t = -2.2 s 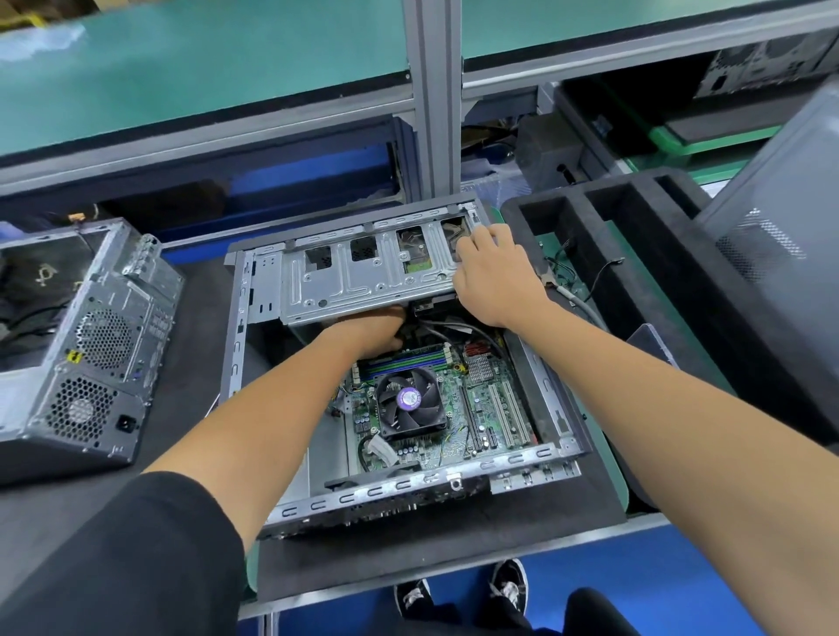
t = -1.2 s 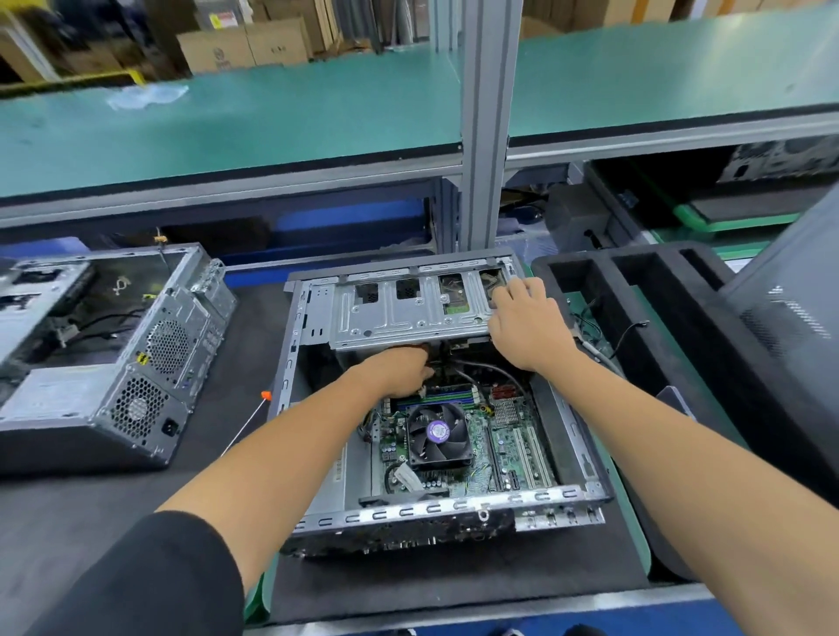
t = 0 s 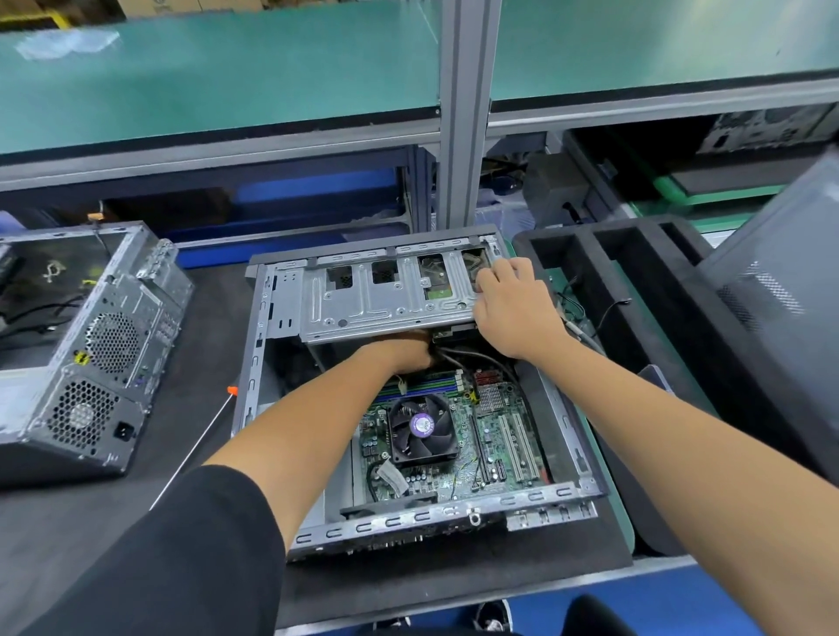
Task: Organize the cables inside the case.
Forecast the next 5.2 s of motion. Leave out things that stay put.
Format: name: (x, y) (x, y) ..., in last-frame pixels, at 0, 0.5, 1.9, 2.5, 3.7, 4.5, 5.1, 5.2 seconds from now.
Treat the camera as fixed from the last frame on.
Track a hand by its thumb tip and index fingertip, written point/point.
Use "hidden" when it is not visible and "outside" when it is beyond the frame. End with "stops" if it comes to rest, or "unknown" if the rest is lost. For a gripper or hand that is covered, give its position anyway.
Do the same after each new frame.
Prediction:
left hand: (422, 349)/(414, 348) (425, 347)/(422, 354) (427, 355)/(423, 360) stops

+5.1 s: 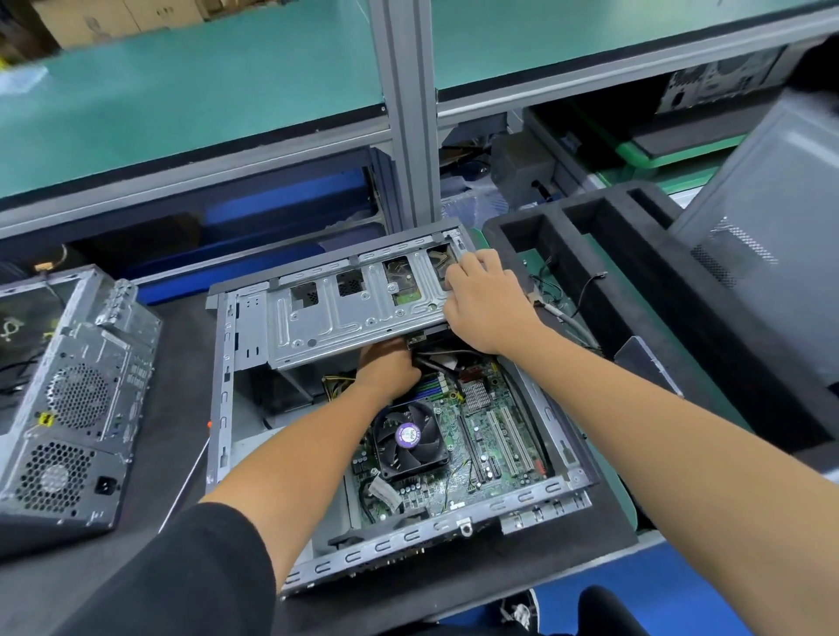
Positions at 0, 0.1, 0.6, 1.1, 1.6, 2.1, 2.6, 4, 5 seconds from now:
yellow and black power cable bundle with white connectors: (337, 382) (337, 380) (338, 382) (334, 382) (335, 383) (335, 382) (335, 383) hidden (337, 433)
left hand: (408, 363)/(404, 376) (410, 361)/(405, 372) (407, 365)/(404, 377) (403, 361)/(400, 367) (410, 365)/(408, 370) (408, 363)/(404, 372) (409, 368)/(402, 379) (391, 364)/(381, 351) (351, 407)/(320, 426)

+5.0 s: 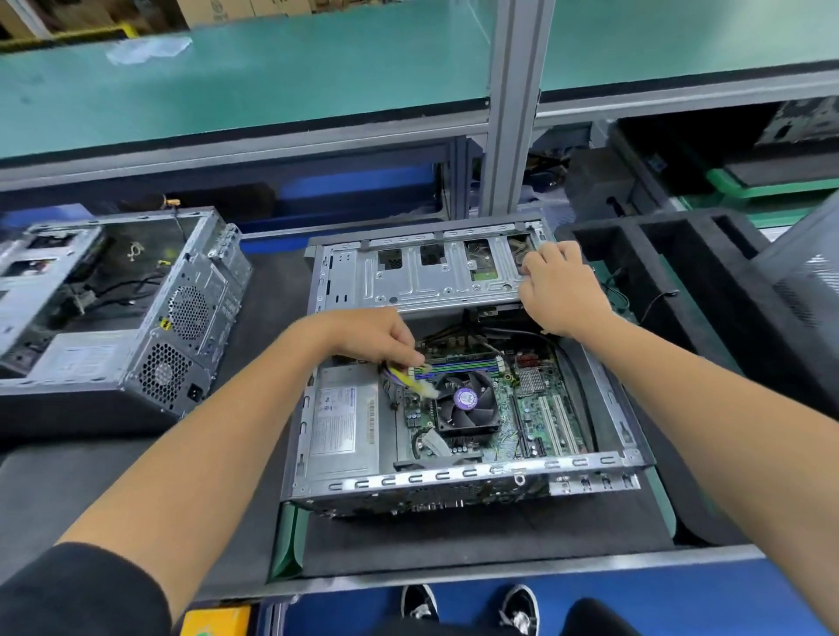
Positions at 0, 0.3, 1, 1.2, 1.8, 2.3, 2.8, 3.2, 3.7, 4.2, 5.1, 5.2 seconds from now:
yellow and black power cable bundle with white connectors: (408, 379) (376, 357) (406, 353) (424, 357) hidden hidden hidden hidden hidden (429, 360) (438, 360) (436, 356)
left hand: (424, 359)/(394, 370) (378, 346)/(377, 351) (417, 374)/(375, 366) (397, 356)/(398, 353) (436, 345)/(439, 345) (446, 340)/(474, 337) (451, 349)/(467, 340) (458, 342)/(465, 344) (443, 333)/(445, 344) (454, 330)/(455, 333) (437, 357)/(433, 358) (431, 356)/(432, 363)

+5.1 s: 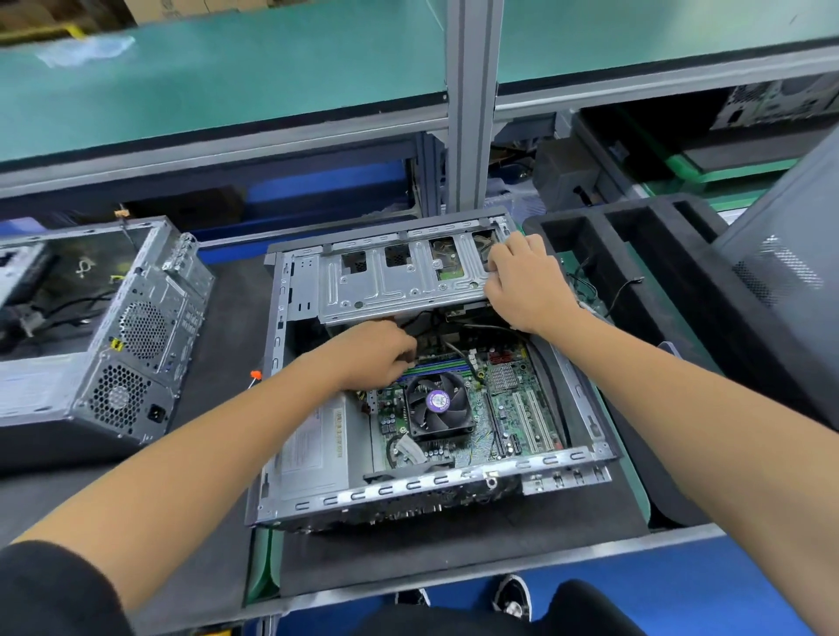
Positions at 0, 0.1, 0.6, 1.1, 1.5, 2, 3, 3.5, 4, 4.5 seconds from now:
yellow and black power cable bundle with white connectors: (408, 363) (404, 360) (399, 358) (393, 352) stops
black sleeved cable with white label: (406, 450) (406, 450) (406, 450) (406, 450) (406, 450) (403, 458) (402, 457) (396, 463) (394, 460) (381, 457)
left hand: (406, 360)/(403, 362) (400, 360)/(401, 366) (387, 381)/(380, 388) (380, 354)/(382, 367) (373, 339)/(373, 353) (371, 340)/(369, 355) stops
right hand: (495, 272)/(499, 264) (494, 275)/(499, 266) (434, 400)/(434, 401) (403, 429)/(391, 413) (395, 439)/(398, 431) (417, 436)/(394, 445) (415, 432)/(416, 436) (426, 443)/(431, 449) (417, 454)/(418, 458) (401, 448)/(408, 443)

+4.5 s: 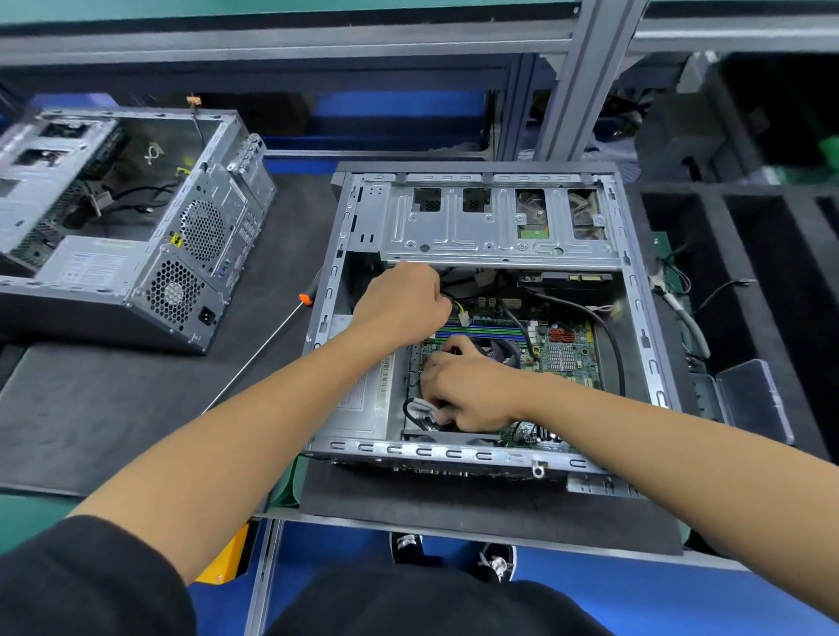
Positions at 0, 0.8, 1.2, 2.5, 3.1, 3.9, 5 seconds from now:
yellow and black power cable bundle with white connectors: (459, 308) (459, 307) (458, 308) (458, 308) (459, 308) (457, 307) (431, 296)
left hand: (432, 297)/(426, 308) (433, 296)/(423, 306) (432, 296)/(422, 305) (432, 294)/(425, 306) (434, 295)/(428, 310) (434, 299)/(426, 306) (574, 439)/(548, 415)
right hand: (440, 409)/(448, 405) (452, 403)/(422, 398) (436, 405)/(414, 396) (428, 419)/(420, 409) (438, 416)/(415, 403) (421, 394)/(420, 374) (557, 269)/(567, 262)

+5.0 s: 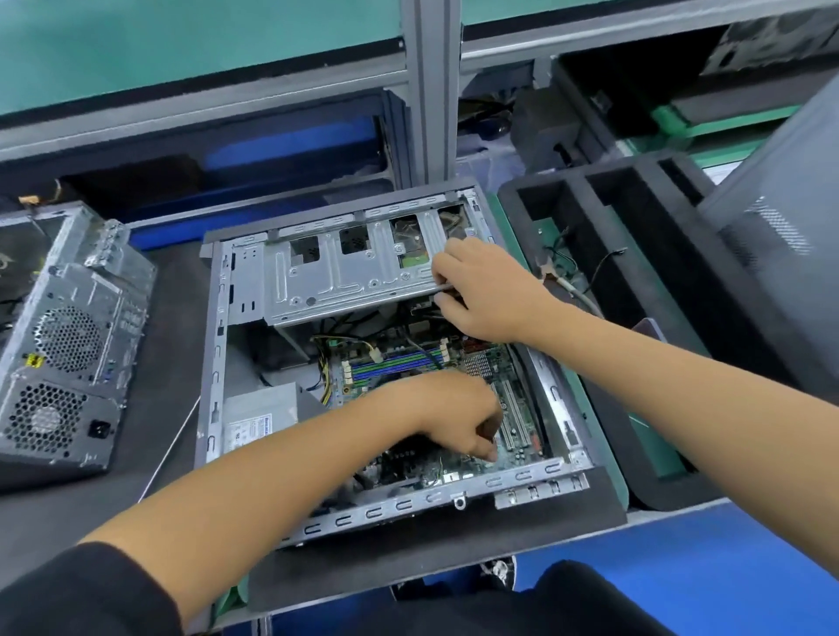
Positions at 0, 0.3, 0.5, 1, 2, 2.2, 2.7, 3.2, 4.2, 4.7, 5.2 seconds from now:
yellow and black power cable bundle with white connectors: (338, 345) (338, 345) (338, 345) (338, 345) (338, 345) (338, 345) (338, 345) (338, 345) (360, 349) (345, 349) (321, 352)
left hand: (499, 449)/(473, 431) (470, 430)/(475, 427) (467, 436)/(470, 430) (465, 429)/(472, 426) (458, 431)/(469, 435) (460, 427)/(472, 432) (460, 429)/(470, 435) (470, 430)/(468, 430) (330, 345)/(337, 345) (307, 333)/(305, 351) (222, 304)/(237, 296)
right hand: (440, 291)/(448, 282) (439, 292)/(449, 280) (438, 292)/(449, 281) (436, 294)/(449, 282) (436, 295)/(449, 281) (436, 296)/(449, 282) (437, 295)/(451, 282) (436, 297)/(450, 283) (440, 297)/(449, 284) (450, 282)/(452, 286) (458, 287)/(456, 287)

